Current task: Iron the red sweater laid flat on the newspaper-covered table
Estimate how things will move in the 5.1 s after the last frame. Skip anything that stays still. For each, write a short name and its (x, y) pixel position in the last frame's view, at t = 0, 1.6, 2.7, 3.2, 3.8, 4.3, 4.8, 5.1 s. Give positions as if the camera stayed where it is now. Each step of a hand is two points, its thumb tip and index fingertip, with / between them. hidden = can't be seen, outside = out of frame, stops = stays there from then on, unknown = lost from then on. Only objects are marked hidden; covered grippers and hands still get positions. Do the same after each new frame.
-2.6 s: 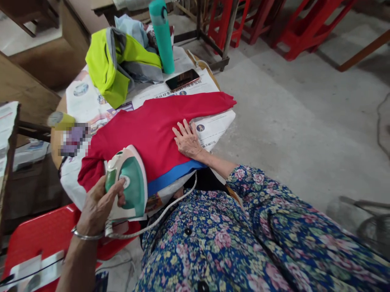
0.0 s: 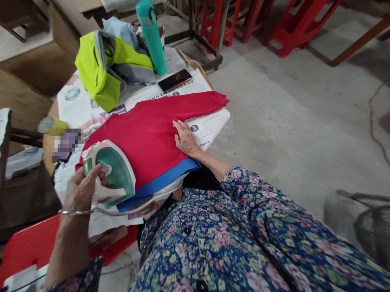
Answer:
green and white iron: hidden (165, 172) (160, 139) (164, 148) (173, 172) (183, 173) (180, 137) (180, 135)
right hand: (176, 137)/(168, 122) (145, 170)/(157, 162) (168, 136)/(160, 133) (160, 152)/(162, 142) (172, 182)/(176, 170) (183, 180)/(192, 171) (172, 135)/(179, 130) (168, 127)/(172, 121)

